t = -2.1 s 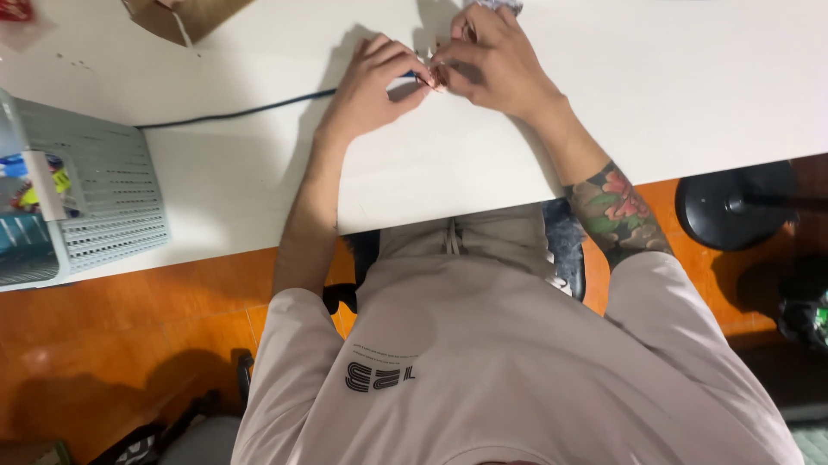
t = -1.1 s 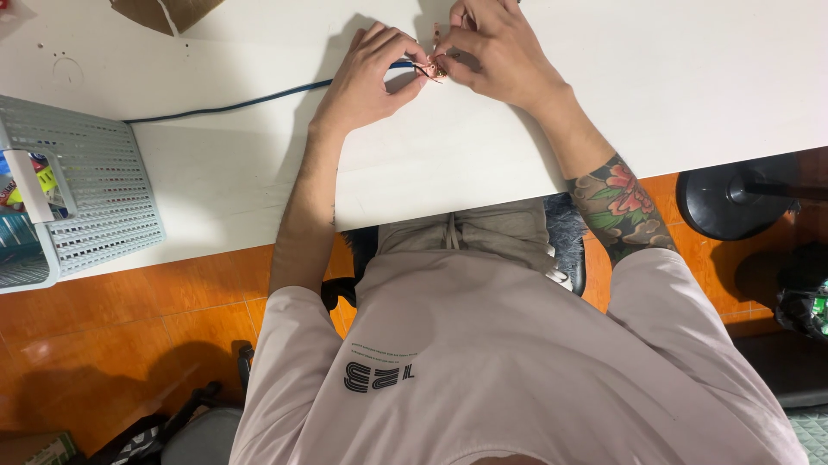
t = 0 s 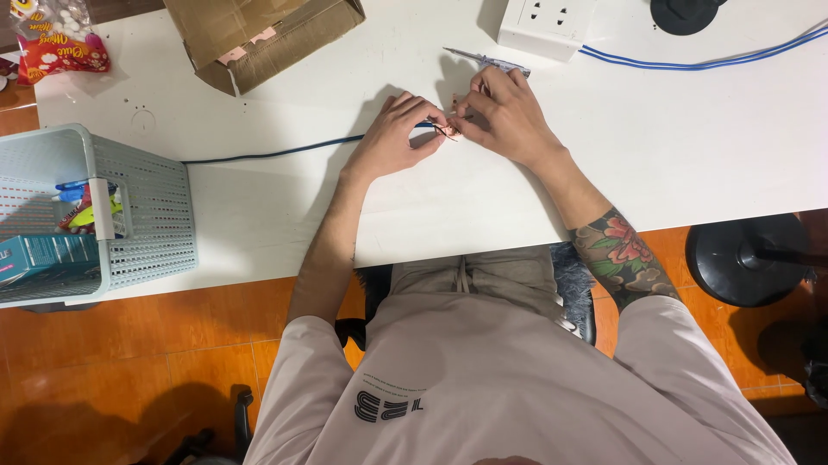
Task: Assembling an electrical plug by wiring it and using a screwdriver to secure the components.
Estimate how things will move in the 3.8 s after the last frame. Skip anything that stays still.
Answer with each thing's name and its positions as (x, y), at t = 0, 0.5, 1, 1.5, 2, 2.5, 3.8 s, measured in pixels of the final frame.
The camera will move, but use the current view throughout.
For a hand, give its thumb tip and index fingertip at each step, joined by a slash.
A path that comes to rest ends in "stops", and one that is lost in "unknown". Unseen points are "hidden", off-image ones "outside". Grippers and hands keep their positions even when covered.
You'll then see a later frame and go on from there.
left hand: (444, 136)/(441, 129) (443, 140)/(442, 131) (448, 134)/(447, 131) (448, 124)/(446, 127) (443, 118)/(441, 125) (447, 135)/(445, 134) (445, 134)/(439, 134)
right hand: (453, 119)/(460, 111) (451, 124)/(456, 109) (467, 134)/(465, 124) (462, 134)/(463, 125) (452, 126)/(455, 119) (458, 130)/(459, 127) (455, 136)/(457, 132)

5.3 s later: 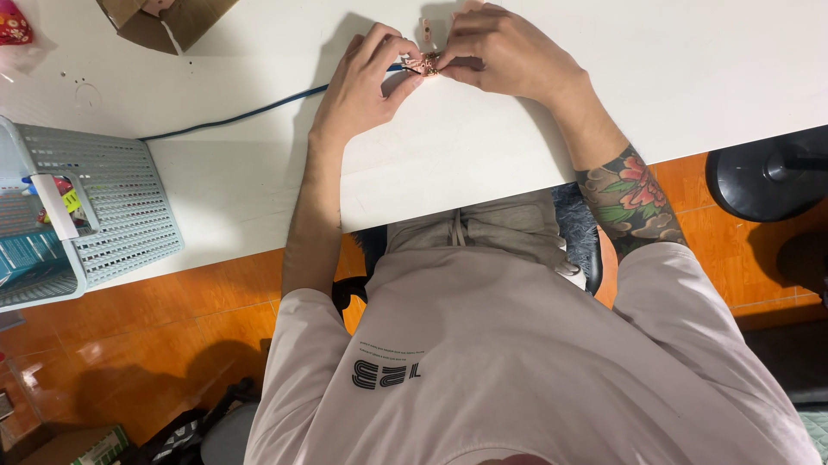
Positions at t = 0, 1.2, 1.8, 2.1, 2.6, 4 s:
right hand: (439, 73)/(438, 66) (425, 74)/(428, 56) (428, 72)/(436, 61) (427, 74)/(436, 61) (429, 74)/(435, 59) (426, 76)/(425, 50)

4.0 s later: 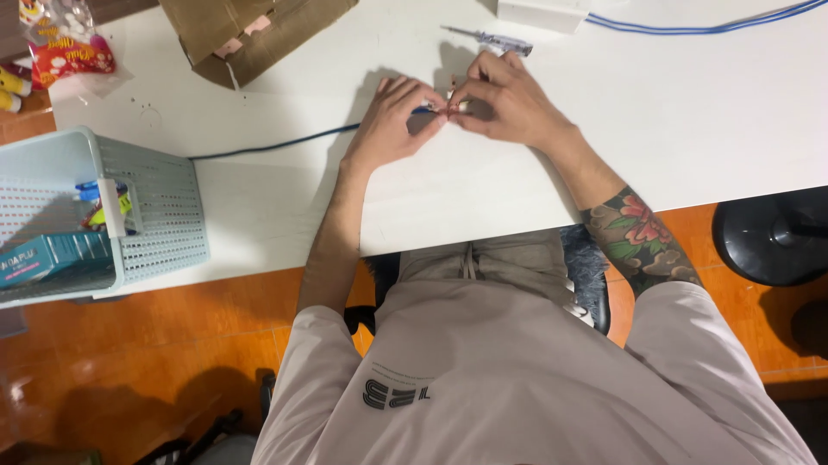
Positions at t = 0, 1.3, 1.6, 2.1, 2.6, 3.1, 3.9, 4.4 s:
clear-handled screwdriver: (492, 39) (484, 68) (464, 76) (461, 81) (450, 95) (449, 81) (491, 53) (503, 63)
left hand: (443, 116)/(438, 108) (458, 112)/(448, 102) (458, 114)/(446, 107) (459, 114)/(445, 108) (457, 116)/(446, 108) (459, 118)/(444, 109) (445, 106)/(439, 83) (436, 85)/(431, 87)
right hand: (451, 120)/(452, 98) (525, 39)/(553, 66) (491, 60)/(468, 71) (476, 81)/(461, 60) (450, 96)/(444, 82) (449, 88)/(445, 69) (492, 55)/(492, 52) (487, 81)/(495, 59)

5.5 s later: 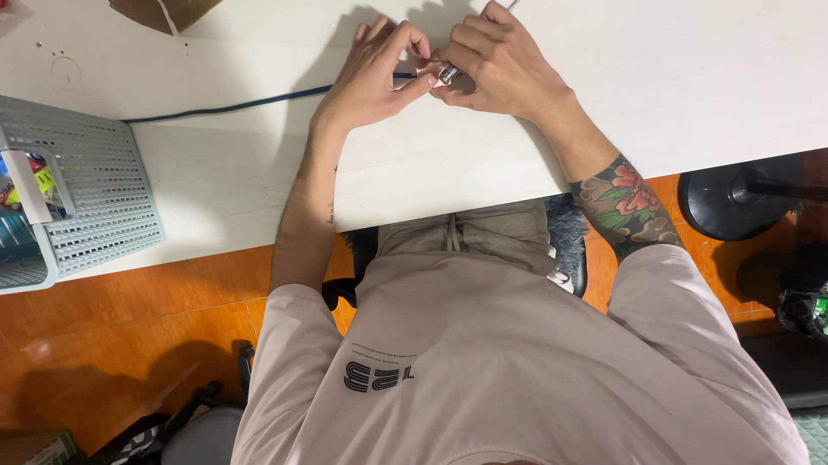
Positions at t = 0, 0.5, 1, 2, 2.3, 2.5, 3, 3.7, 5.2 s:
pink two-pin plug with blue cord: (432, 76) (430, 56) (423, 40) (408, 5) (409, 8) (410, 11) outside outside outside
pink plug cover: (430, 68) (430, 52) (424, 37) (411, 5) (411, 6) (411, 9) outside outside outside
clear-handled screwdriver: (461, 62) (468, 40) (438, 39) (449, 20) (453, 21) (456, 14) outside outside outside
left hand: (431, 79)/(421, 63) (434, 75)/(436, 41) outside (412, 21)/(418, 19) (402, 11)/(418, 16) (403, 19)/(413, 17) outside outside (385, 4)/outside
right hand: (427, 77)/(447, 61) (429, 68)/(445, 37) (410, 46)/(414, 29) (436, 19)/(415, 14) (444, 20)/(416, 15) (426, 18)/(420, 8) outside (445, 1)/outside (448, 2)/outside

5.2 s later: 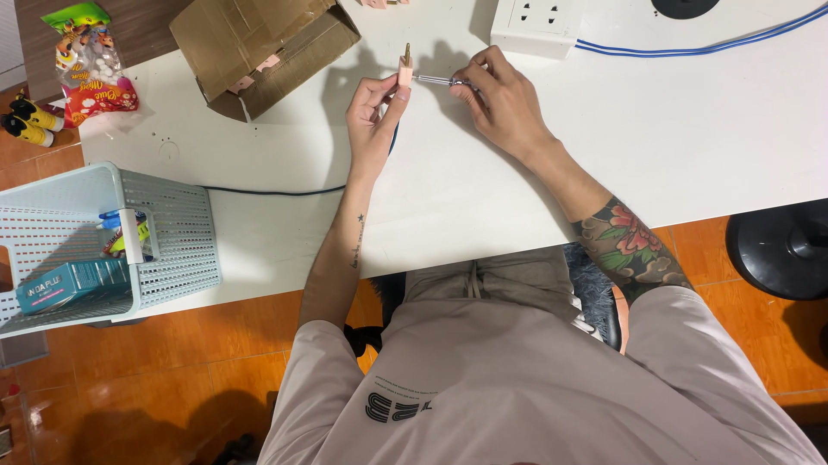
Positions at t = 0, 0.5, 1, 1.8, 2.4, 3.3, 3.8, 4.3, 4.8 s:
pink two-pin plug with blue cord: (405, 75) (409, 77) (408, 77) (406, 76) (407, 78) (391, 75) (448, 111) (396, 122) (413, 130)
pink plug cover: (408, 75) (412, 77) (410, 77) (408, 76) (409, 78) (394, 77) (448, 111) (396, 122) (406, 131)
clear-handled screwdriver: (448, 80) (449, 79) (448, 80) (448, 83) (448, 82) (452, 82) (463, 93) stops
white socket box with blue wires: (534, 22) (534, 22) (534, 22) (534, 22) (534, 22) (534, 22) (501, 62) (468, 102) (435, 142)
left hand: (405, 91)/(399, 88) (407, 93)/(400, 89) (406, 93)/(400, 90) (404, 93)/(398, 89) (404, 93)/(399, 90) (390, 95)/(390, 87) (426, 125)/(445, 118) (383, 125)/(394, 119) (399, 135)/(413, 139)

